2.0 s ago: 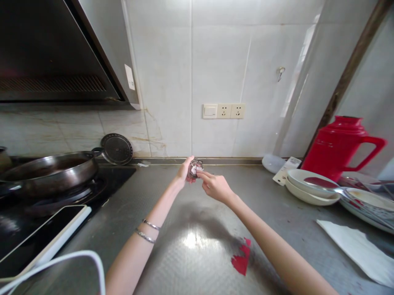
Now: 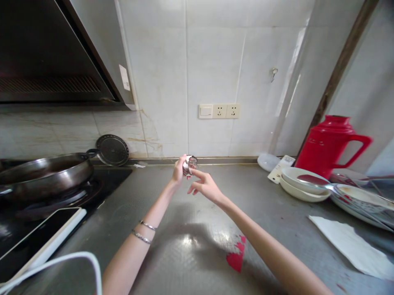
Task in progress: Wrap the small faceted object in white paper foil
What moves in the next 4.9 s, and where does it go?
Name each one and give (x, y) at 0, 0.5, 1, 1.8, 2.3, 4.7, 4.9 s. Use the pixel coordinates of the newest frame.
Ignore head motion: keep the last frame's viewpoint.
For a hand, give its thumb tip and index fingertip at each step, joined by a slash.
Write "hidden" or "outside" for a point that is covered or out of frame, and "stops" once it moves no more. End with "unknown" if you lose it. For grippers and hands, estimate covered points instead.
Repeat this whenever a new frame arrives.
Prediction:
small faceted glass cup: (190, 166) (193, 169) (187, 167) (188, 196) hidden (186, 193) (184, 193)
small folded white paper: (187, 170) (195, 170) (206, 163) (199, 181) (187, 187) (184, 194) (188, 191)
left hand: (186, 155)/(194, 161) (190, 157)/(197, 167) (182, 157)/(192, 163) (182, 186)/(190, 189) unknown
right hand: (195, 187)/(183, 172) (203, 177)/(192, 174) (210, 164)/(208, 165) (202, 188)/(197, 182) (197, 196)/(186, 189) (193, 204)/(181, 198) (195, 201)/(185, 194)

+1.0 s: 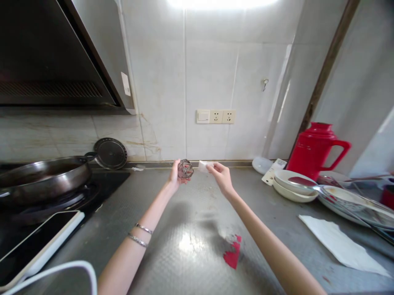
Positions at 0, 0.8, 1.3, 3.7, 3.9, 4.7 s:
small faceted glass cup: (185, 170) (186, 198) hidden (184, 195) (182, 195) (191, 205)
small folded white paper: (203, 166) (197, 184) (185, 189) (182, 196) (186, 193) (186, 191)
left hand: (180, 160)/(190, 166) (180, 189)/(188, 191) unknown
right hand: (207, 167)/(205, 168) (200, 190)/(195, 185) (194, 198)/(185, 191) (191, 205)/(180, 199) (193, 202)/(184, 196) (196, 198)/(185, 192)

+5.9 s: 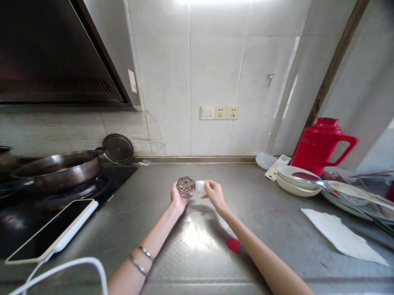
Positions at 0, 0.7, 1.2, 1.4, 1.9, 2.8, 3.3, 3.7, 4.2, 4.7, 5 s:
small faceted glass cup: (186, 187) (198, 183) (198, 185) (194, 186) (195, 185) (194, 185) (192, 184) (193, 184) (195, 186) stops
small folded white paper: (200, 187) (208, 177) (203, 178) (199, 182) (205, 173) (197, 180) (194, 183) (194, 184) (196, 180) (197, 181) (199, 179)
left hand: (181, 182)/(188, 181) (190, 180)/(190, 173) unknown
right hand: (204, 185)/(199, 183) (203, 180)/(201, 178) (201, 183)/(200, 176) (198, 186)/(197, 178) (207, 177)/(202, 173) (201, 189)/(193, 179) (200, 192)/(192, 183) (201, 192)/(192, 184) (203, 189)/(195, 181) (204, 186)/(195, 181) (204, 186)/(196, 181)

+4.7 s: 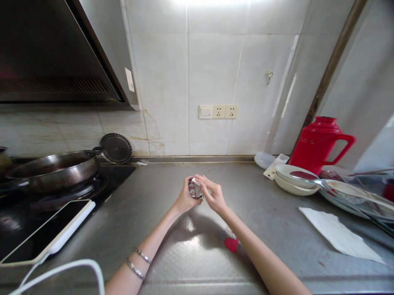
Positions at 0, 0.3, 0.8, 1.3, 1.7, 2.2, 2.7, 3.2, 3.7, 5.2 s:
left hand: (203, 200)/(195, 179) (202, 199)/(193, 179) (203, 199)/(194, 180) (203, 201)/(195, 180) (203, 199)/(194, 180) (203, 199)/(195, 181) (202, 190)/(199, 184) (201, 188)/(199, 186) (204, 190)/(199, 186) (201, 185)/(197, 186)

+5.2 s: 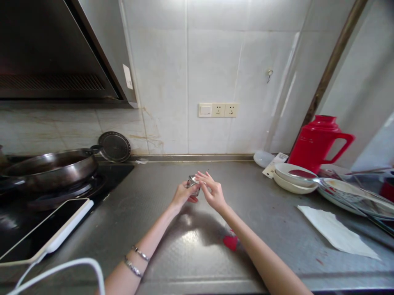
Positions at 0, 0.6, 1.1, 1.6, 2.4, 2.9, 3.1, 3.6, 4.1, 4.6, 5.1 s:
small folded white paper: (195, 179) (199, 178) (199, 177) (199, 175) (202, 173) (196, 176) (195, 180) (197, 177) (198, 178) (193, 183) (195, 180)
left hand: (200, 184)/(196, 185) (202, 186)/(198, 185) (201, 185)/(198, 184) (202, 186)/(198, 184) (202, 197)/(193, 174) (201, 193)/(192, 178) (201, 193)/(192, 179) (206, 195)/(196, 180) (204, 195)/(195, 180) (204, 200)/(199, 180) (203, 201)/(199, 180)
right hand: (201, 183)/(194, 179) (202, 180)/(195, 177) (205, 179)/(197, 177) (204, 179)/(197, 175) (196, 188)/(196, 173) (193, 188)/(193, 174) (195, 187)/(192, 177) (202, 180)/(195, 177) (202, 181)/(195, 178) (198, 186)/(192, 182) (200, 185)/(192, 182)

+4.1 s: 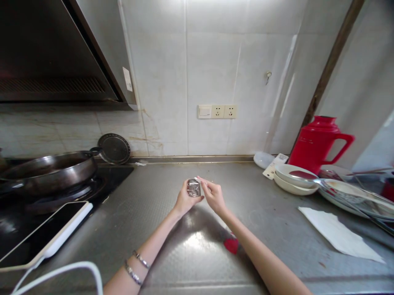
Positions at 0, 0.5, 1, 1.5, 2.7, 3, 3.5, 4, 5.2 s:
left hand: (205, 197)/(195, 182) (204, 202)/(199, 182) (203, 203)/(199, 181) (206, 205)/(203, 186) (203, 194)/(195, 183) (204, 195)/(197, 185) (205, 197)/(197, 185) (202, 194)/(192, 179) (202, 199)/(193, 182)
right hand: (202, 182)/(195, 179) (198, 188)/(192, 184) (200, 187)/(192, 184) (201, 186)/(193, 184) (201, 186)/(193, 181) (201, 187)/(192, 181) (202, 181)/(195, 180) (194, 191)/(192, 175) (199, 184)/(195, 179)

